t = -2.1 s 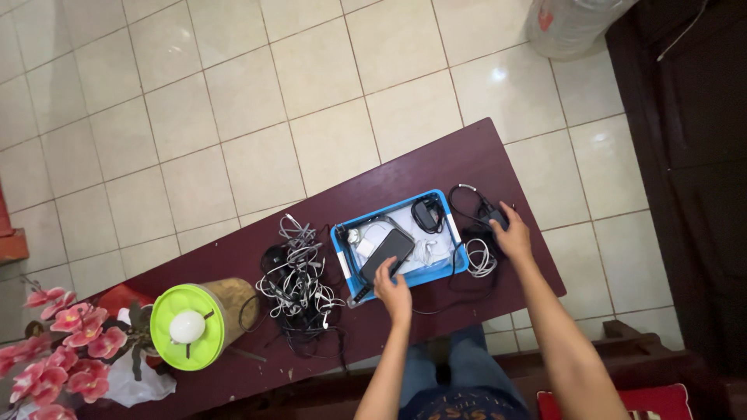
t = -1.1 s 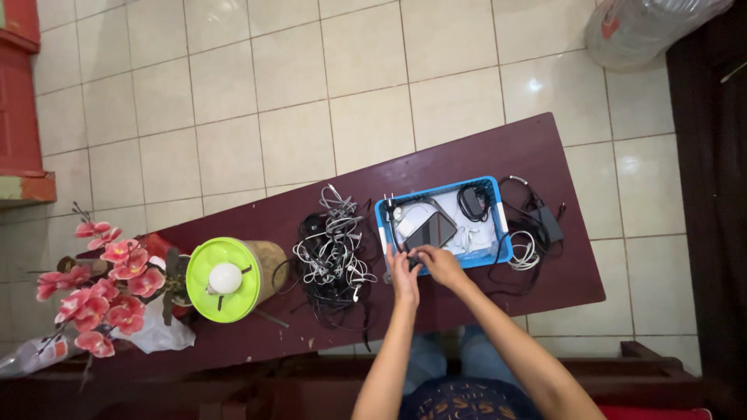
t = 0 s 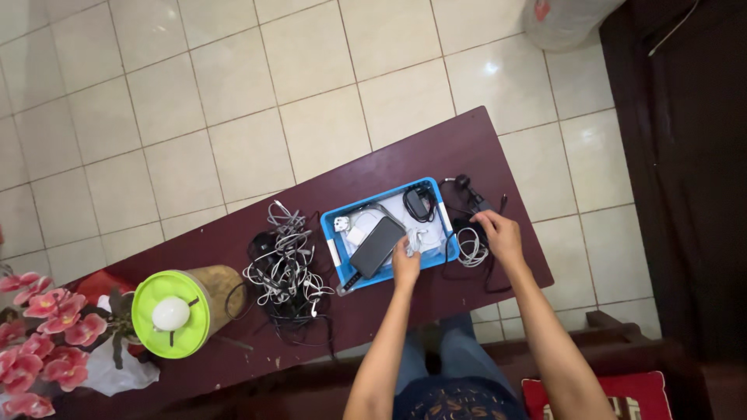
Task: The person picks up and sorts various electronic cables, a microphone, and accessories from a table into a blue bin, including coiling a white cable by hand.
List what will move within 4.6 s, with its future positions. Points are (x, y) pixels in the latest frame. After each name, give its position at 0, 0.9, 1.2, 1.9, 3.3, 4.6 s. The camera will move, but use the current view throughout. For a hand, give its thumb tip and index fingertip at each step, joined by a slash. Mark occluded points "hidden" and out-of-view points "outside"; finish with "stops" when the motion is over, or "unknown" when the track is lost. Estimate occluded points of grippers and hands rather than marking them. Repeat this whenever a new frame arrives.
coiled white cable: (417, 240) (418, 234) (437, 225) (472, 225) stops
black smartphone: (377, 246) (377, 246) (377, 246) (377, 246) (369, 243) (240, 341)
left hand: (418, 248)/(406, 233) (419, 242)/(413, 234) (436, 240)/(432, 229) (410, 257)/(413, 248) (310, 273)/(327, 249) (227, 359)/(244, 335)
right hand: (478, 214)/(475, 218) (464, 231)/(470, 228) (459, 220)/(459, 220) (483, 218)/(482, 214) (371, 245)/(378, 234) (271, 335)/(251, 317)

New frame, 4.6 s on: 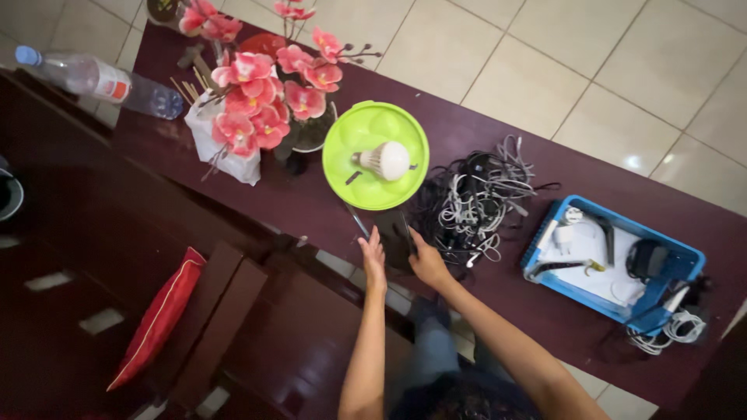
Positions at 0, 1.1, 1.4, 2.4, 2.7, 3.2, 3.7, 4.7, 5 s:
black smartphone: (394, 239) (370, 230) (376, 231) (373, 237) stops
dark angled stand leg: (560, 266) (560, 266) (560, 266) (565, 280) (561, 280) (569, 280) (621, 257) (655, 262) (659, 243)
dark angled stand leg: (607, 232) (607, 232) (607, 232) (607, 232) (607, 232) (607, 232) (607, 238) (613, 240) (607, 217)
left hand: (358, 240)/(373, 227) (341, 221)/(351, 209) (355, 222)/(363, 209) (534, 292)/(552, 268) (534, 297)/(551, 275) (556, 292)/(573, 269) (571, 281)/(583, 255) (551, 267)/(560, 243) (532, 251)/(538, 228)
right hand: (413, 255)/(410, 224) (388, 234)/(385, 211) (390, 234)/(386, 211) (574, 287)/(573, 271) (577, 291)/(574, 273) (561, 283)/(559, 268) (598, 262)/(617, 263) (620, 264)/(636, 254) (616, 243)/(630, 232)

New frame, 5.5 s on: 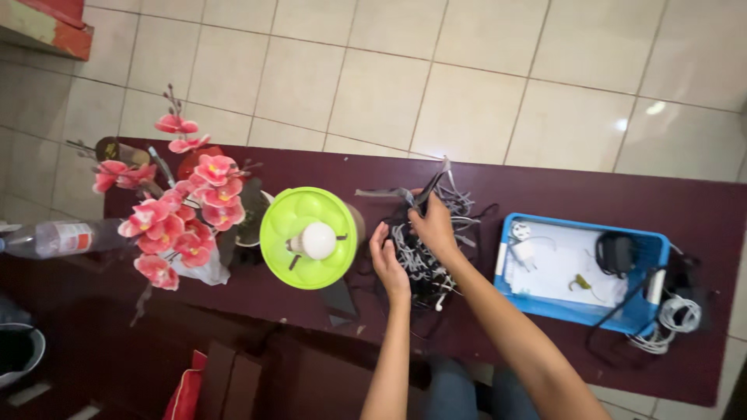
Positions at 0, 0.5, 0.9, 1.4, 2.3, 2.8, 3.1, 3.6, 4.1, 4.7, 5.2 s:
dark angled stand leg: (428, 190) (392, 187) (367, 195) (372, 211) (373, 226) stops
dark angled stand leg: (394, 194) (366, 197) (353, 198) stops
black wall adapter with wound cord: (615, 253) (615, 253) (615, 253) (615, 253) (615, 253) (616, 256) (605, 257) (577, 261) (697, 275) (692, 261) (692, 260)
left hand: (389, 242)/(384, 226) (369, 238)/(370, 216) (368, 244)/(367, 222) (377, 250)/(372, 228) (572, 284)/(573, 259) (581, 277)/(585, 260) (575, 275)/(580, 260) (583, 269)/(583, 251) (683, 288)/(679, 262) (702, 285)/(697, 265) (691, 287)/(685, 265)
right hand: (412, 211)/(415, 194) (377, 210)/(384, 196) (371, 215)/(386, 194) (384, 218)/(380, 202) (588, 275)/(589, 259) (620, 271)/(656, 250) (616, 272)/(642, 250) (591, 273)/(617, 255) (729, 291)/outside (714, 276)/outside (713, 279)/outside

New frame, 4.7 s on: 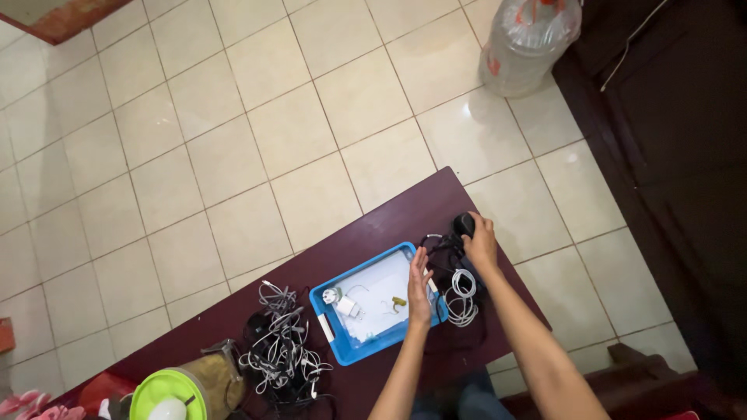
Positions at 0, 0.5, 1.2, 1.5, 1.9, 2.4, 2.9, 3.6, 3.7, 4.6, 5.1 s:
small yellow keychain: (398, 303) (398, 303) (398, 303) (391, 304) (383, 306) (378, 305) (403, 231) (416, 222) (415, 221) (422, 220) (422, 220)
left hand: (412, 268)/(419, 249) (407, 274)/(413, 254) (340, 319)/(345, 294) (324, 329)/(333, 305) (320, 329)/(327, 312) (325, 324)/(335, 308) (351, 286)/(363, 270) (365, 264)/(375, 251) (363, 267)/(374, 253) (309, 318)/(321, 299) (296, 330)/(310, 311)
right hand: (463, 237)/(471, 213) (459, 242)/(463, 215) (388, 288)/(380, 279) (377, 317)/(373, 297) (380, 313)/(380, 304) (374, 311)/(376, 307) (399, 235)/(405, 231) (413, 227)/(415, 216) (413, 228)/(415, 213) (362, 275)/(354, 270) (346, 291)/(339, 285)

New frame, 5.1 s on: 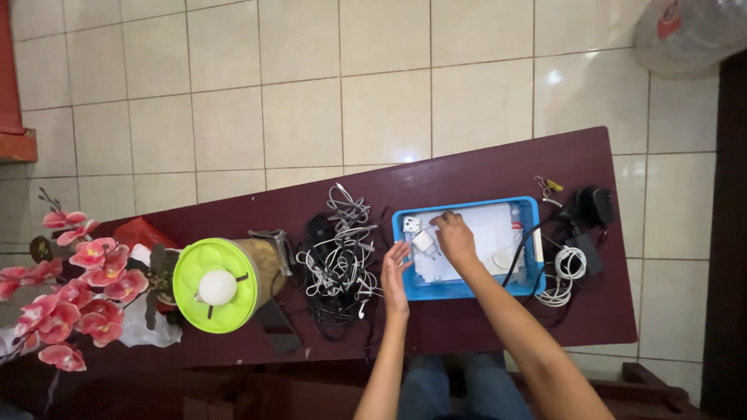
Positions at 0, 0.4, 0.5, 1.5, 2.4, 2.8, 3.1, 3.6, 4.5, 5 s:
white USB wall charger: (424, 241) (424, 241) (424, 241) (423, 241) (531, 271) (594, 290) (601, 292) stops
left hand: (387, 257)/(400, 241) (384, 257)/(397, 242) (384, 257)/(397, 241) (379, 259)/(393, 244) (485, 272)/(499, 259) (521, 270)/(527, 260) (573, 280)/(567, 259) (615, 283)/(613, 265) (614, 296)/(613, 261) (503, 281)/(501, 254)
right hand: (438, 232)/(433, 223) (446, 229)/(447, 227) (448, 228)/(449, 226) (417, 252)/(423, 227) (527, 284)/(553, 259) (597, 298)/(628, 283) (604, 299)/(636, 286) (607, 293)/(644, 287) (626, 286)/(649, 273) (540, 282)/(540, 272)

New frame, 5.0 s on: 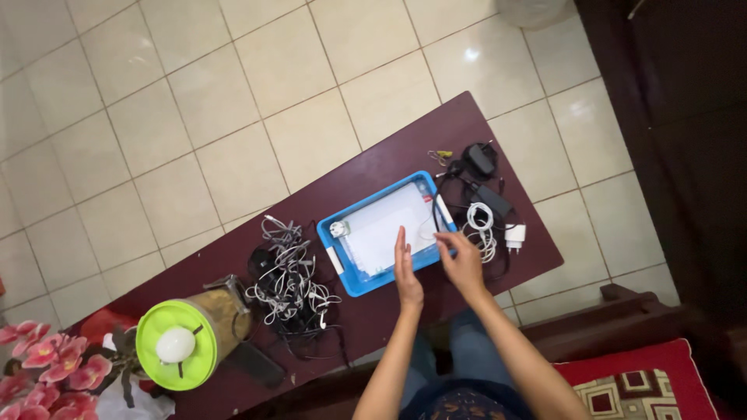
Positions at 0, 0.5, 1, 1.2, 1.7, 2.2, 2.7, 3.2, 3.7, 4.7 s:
thin white wire loop: (427, 231) (426, 232) (426, 232) (426, 225) (399, 237) (470, 234) (473, 242) (471, 237) hidden hidden
left hand: (404, 253)/(401, 230) (375, 263)/(373, 242) (371, 265)/(370, 244) (371, 266)/(370, 245) (387, 263)/(387, 240) (457, 256)/(462, 232) (434, 252)/(440, 232) (410, 258)/(416, 237) (347, 274)/(354, 253) (318, 278)/(326, 260)
right hand: (439, 243)/(437, 234) (409, 256)/(415, 242) (408, 257)/(421, 236) (406, 254)/(420, 236) (413, 263)/(403, 247) (474, 239)/(476, 233) (472, 244)/(470, 241) (474, 234)/(473, 229) (402, 237)/(399, 227) (337, 241)/(334, 225)

